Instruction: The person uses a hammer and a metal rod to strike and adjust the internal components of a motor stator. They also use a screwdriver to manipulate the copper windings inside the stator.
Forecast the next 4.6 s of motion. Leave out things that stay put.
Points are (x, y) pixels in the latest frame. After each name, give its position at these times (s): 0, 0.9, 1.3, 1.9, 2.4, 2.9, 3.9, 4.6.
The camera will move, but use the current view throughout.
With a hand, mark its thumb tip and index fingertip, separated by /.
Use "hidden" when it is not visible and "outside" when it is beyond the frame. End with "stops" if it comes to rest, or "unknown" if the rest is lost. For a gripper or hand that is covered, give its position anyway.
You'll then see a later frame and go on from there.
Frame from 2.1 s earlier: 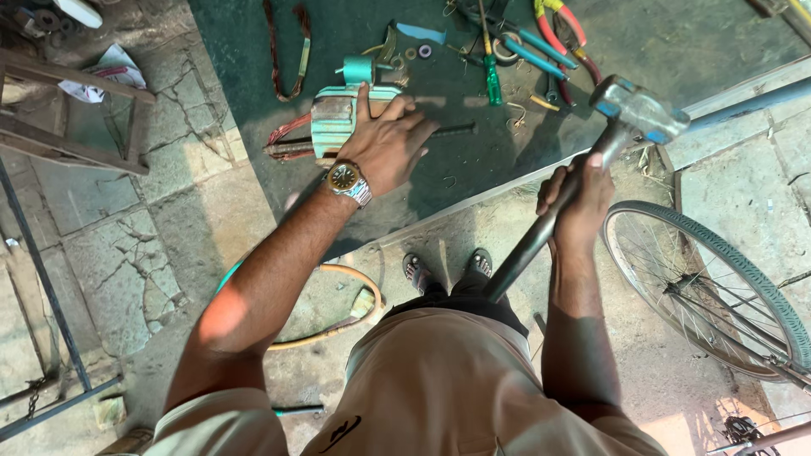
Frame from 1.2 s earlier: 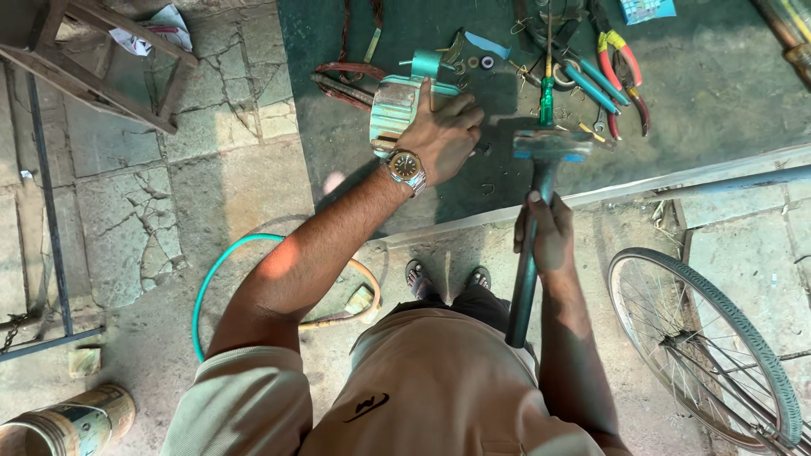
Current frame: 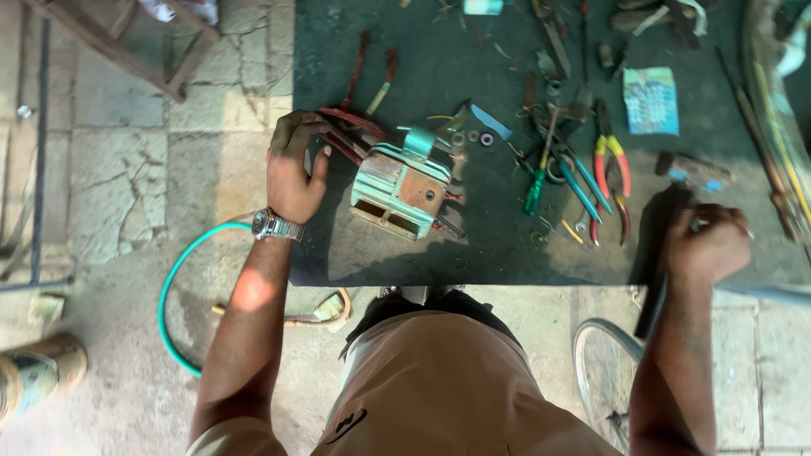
steel hammer with blue-marked head: (672, 228) (693, 225) stops
ribbed metal rod: (387, 181) (450, 201) (522, 229) (518, 245) (532, 247) (763, 289) (768, 218) (768, 218)
teal motor stator housing: (400, 190) (400, 190) (400, 190) (400, 190) (400, 190) (393, 182) (425, 203) (440, 193)
U-shaped copper wire bundle: (336, 127) (337, 141) (288, 76) (368, 70) (373, 81) stops
green-handled screwdriver: (541, 167) (541, 167) (541, 167) (541, 167) (541, 167) (541, 167) (552, 158) (557, 176)
left hand: (325, 151)/(325, 129) (365, 150)/(366, 140) (305, 97)/(319, 82) (360, 93)/(377, 72) (349, 133)/(346, 96) (387, 173)/(392, 142) (441, 272)/(415, 203) (495, 180)/(468, 145)
right hand: (698, 208)/(697, 215) (515, 221)/(509, 246) (603, 256)/(589, 269) (583, 276)/(569, 292) (574, 268)/(578, 298) outside/(781, 377) (536, 177)/(559, 153) (557, 192)/(568, 179)

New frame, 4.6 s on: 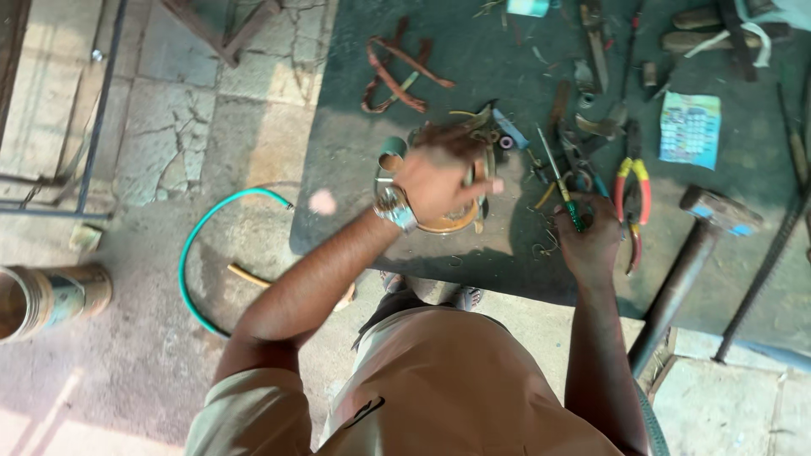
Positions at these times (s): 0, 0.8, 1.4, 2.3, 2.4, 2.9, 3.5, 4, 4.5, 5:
teal motor stator housing: (444, 190) (452, 190) (457, 183) (459, 186) (461, 185) (469, 195) (464, 195) (459, 192) (457, 187) (466, 182)
green-handled screwdriver: (563, 190) (518, 209) (469, 202) (458, 221) (456, 227) (464, 206) (466, 186) (463, 200) (444, 196) (452, 173)
left hand: (499, 186)/(479, 147) (490, 142)/(493, 151) (489, 134)/(494, 126) (492, 142)/(502, 111) (492, 150)/(498, 123) (483, 187)/(492, 155) (485, 176)/(500, 149) (483, 160)/(479, 148) (493, 178)/(480, 151) (500, 154)/(496, 145)
right hand: (562, 206)/(574, 195) (544, 219)/(546, 198) (501, 193)/(518, 186) (492, 214)/(502, 211) (497, 226)/(501, 235) (529, 138)/(537, 180) (493, 106)/(509, 155) (506, 175)/(500, 199) (497, 181)/(488, 206) (522, 137)/(505, 178)

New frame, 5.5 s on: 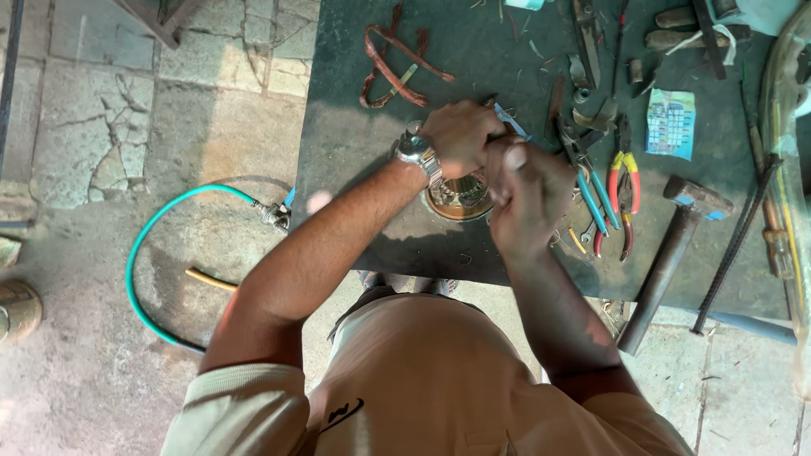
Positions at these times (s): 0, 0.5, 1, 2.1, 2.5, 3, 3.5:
teal motor stator housing: (459, 182) (468, 190) (471, 186) (470, 186) (478, 192) (478, 191) (478, 201)
green-handled screwdriver: (497, 177) (496, 174) (490, 182) (562, 230) (594, 245) (598, 240) (594, 263)
left hand: (516, 151)/(498, 146) (515, 164)/(502, 154) (520, 161)/(503, 149) (528, 162)/(485, 145) (526, 194)/(520, 154) (527, 195)/(511, 171) (529, 185)/(511, 170)
right hand: (522, 154)/(514, 198) (568, 115)/(541, 168) (530, 145)/(513, 199) (664, 272)/(616, 284) (740, 292)/(672, 294) (696, 279)/(657, 291) (698, 310)/(658, 313)

